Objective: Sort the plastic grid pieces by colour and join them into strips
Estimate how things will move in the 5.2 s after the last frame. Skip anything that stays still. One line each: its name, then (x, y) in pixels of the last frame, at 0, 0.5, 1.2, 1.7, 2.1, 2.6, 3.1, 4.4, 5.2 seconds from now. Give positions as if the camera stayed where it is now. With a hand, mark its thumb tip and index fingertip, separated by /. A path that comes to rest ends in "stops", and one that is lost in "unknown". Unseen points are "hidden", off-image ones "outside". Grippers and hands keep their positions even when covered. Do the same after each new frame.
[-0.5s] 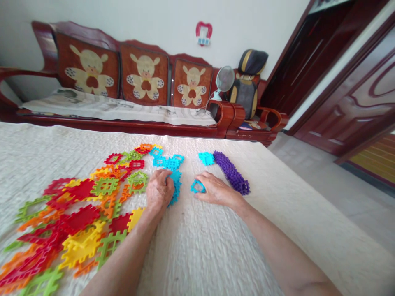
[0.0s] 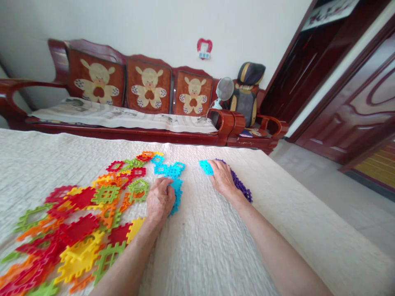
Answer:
solid blue square piece: (177, 184) (177, 184) (182, 184) (195, 179) (198, 184) (198, 188) (209, 169) hidden hidden
blue grid piece: hidden hidden hidden hidden hidden hidden hidden (182, 183) (197, 185)
left hand: (168, 185)/(173, 181) (167, 185)/(172, 181) (174, 186)/(175, 177) (175, 186)/(180, 181) (176, 187)/(180, 181) (176, 187)/(180, 183) (175, 187)/(180, 183) (168, 186)/(173, 179) (170, 186)/(174, 181)
right hand: (214, 173)/(207, 162) (211, 175)/(204, 163) (187, 192)/(184, 179) (200, 180)/(195, 175) (196, 188)/(197, 174) (206, 193)/(192, 184) (213, 174)/(209, 162) (185, 189)/(178, 181) (199, 176)/(194, 178)

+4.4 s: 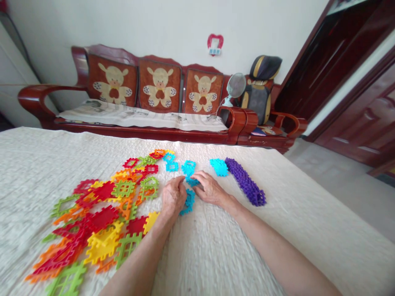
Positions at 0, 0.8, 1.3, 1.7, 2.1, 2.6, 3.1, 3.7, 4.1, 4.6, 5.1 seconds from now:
blue grid piece: (193, 182) (208, 184) (207, 183) (221, 170) (222, 169) hidden hidden hidden hidden hidden hidden
blue square frame piece: hidden (193, 179) (193, 179) (193, 179) (193, 179) (193, 180) (198, 180) (204, 183) (215, 174) (224, 172) hidden
right hand: (196, 187)/(189, 179) (210, 175)/(205, 177) (201, 187)/(208, 181) (217, 174)/(226, 168) (219, 173)/(228, 167) (201, 187)/(191, 178) (202, 185)/(197, 183) (203, 188)/(201, 176) (216, 181)/(210, 167) (229, 177)/(222, 167) (215, 177)/(207, 167)

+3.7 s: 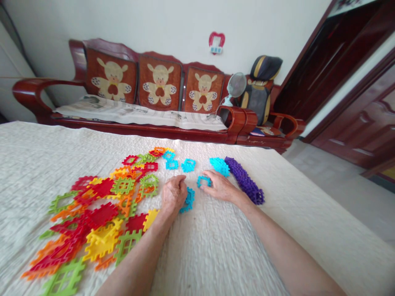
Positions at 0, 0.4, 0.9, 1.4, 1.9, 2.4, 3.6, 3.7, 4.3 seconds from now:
blue square frame piece: (204, 182) (216, 173) (224, 171) hidden hidden hidden hidden hidden hidden
blue window grid piece: (172, 164) (172, 164) (172, 164) (172, 164) (172, 164) (172, 168) (193, 199) stops
blue window grid piece: (169, 155) (169, 155) (169, 155) (169, 155) (169, 155) (170, 159) (193, 184) stops
blue grid piece: (189, 165) (189, 165) (189, 165) (189, 165) hidden hidden (210, 183) (208, 182) (208, 186)
solid blue square piece: hidden hidden hidden hidden hidden hidden (211, 186) (209, 184) (204, 193)
left hand: (181, 182)/(185, 177) (181, 182)/(185, 178) (181, 181)/(185, 178) (181, 182)/(185, 177) (175, 178)/(180, 173) (162, 175)/(160, 168) (182, 177)/(186, 173) stops
right hand: (203, 186)/(201, 174) (216, 180)/(210, 165) (228, 176)/(222, 166) (215, 175)/(208, 166) (179, 168)/(176, 157) (173, 169)/(168, 164) (218, 190)/(204, 175) (216, 189)/(203, 175) (209, 193)/(202, 178)

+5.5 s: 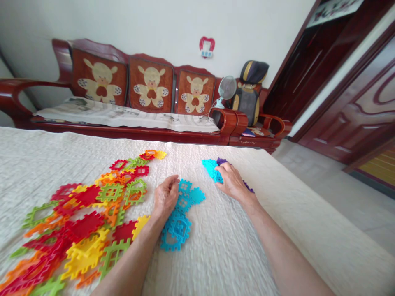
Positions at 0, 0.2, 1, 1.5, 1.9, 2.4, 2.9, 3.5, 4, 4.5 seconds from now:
blue window grid piece: (185, 187) (185, 187) (185, 187) (185, 187) (185, 187) (185, 187) (185, 187) (185, 187) (181, 186) (199, 189)
solid blue square piece: (196, 196) (196, 196) (196, 196) (199, 196) (205, 191) (205, 192) (218, 177) hidden hidden hidden
right hand: (220, 181)/(215, 171) (220, 180)/(214, 169) (202, 190)/(194, 181) (201, 194)/(199, 189) (208, 198)/(203, 188) (206, 198)/(198, 186) (222, 182)/(213, 170) (207, 186)/(197, 175) (189, 191)/(181, 187) (203, 183)/(199, 182)

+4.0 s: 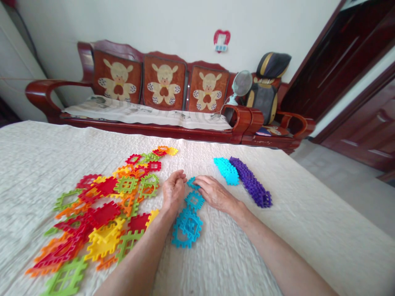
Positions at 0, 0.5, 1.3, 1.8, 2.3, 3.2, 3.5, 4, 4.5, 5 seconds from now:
blue window grid piece: (194, 201) (194, 201) (194, 201) (194, 201) (194, 201) (193, 205) (201, 209) (215, 203) (227, 203) (229, 204)
blue window grid piece: (194, 183) (212, 187) (235, 177) (234, 177) hidden hidden hidden hidden hidden hidden
blue open frame piece: (182, 235) (182, 235) (182, 235) (182, 235) (182, 235) (193, 227) (198, 224) (205, 207) stops
blue window grid piece: hidden hidden hidden hidden hidden (194, 223) (198, 224) (206, 211) hidden hidden
left hand: (182, 179)/(183, 172) (183, 180)/(184, 172) (184, 179)/(184, 172) (184, 178)/(184, 172) (181, 173)/(182, 168) (202, 235)/(196, 205) (203, 228)/(204, 204) (210, 211)/(209, 192) stops
right hand: (201, 189)/(193, 184) (215, 182)/(210, 181) (231, 180)/(238, 169) (231, 180)/(235, 170) (220, 203)/(213, 196) (204, 210)/(191, 195) (210, 214)/(197, 198) (220, 210)/(214, 200) (233, 201)/(232, 188) (227, 209)/(231, 192)

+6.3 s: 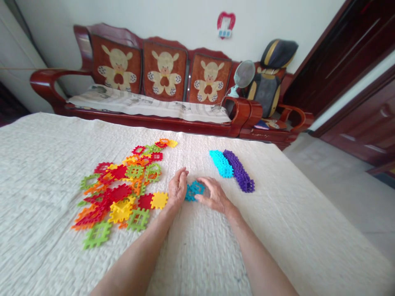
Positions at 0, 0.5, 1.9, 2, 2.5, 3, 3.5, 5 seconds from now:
blue open frame piece: (197, 189) (212, 186) hidden hidden hidden hidden hidden hidden
blue square frame piece: (190, 193) (190, 193) (190, 193) (190, 193) (200, 185) (218, 183) (218, 185) hidden
right hand: (197, 196)/(197, 180) (216, 183)/(211, 180) (214, 186)/(211, 175) (204, 195)/(201, 181) (204, 193)/(201, 184) (217, 180)/(219, 178) (217, 189)/(214, 180) (200, 192)/(196, 190)

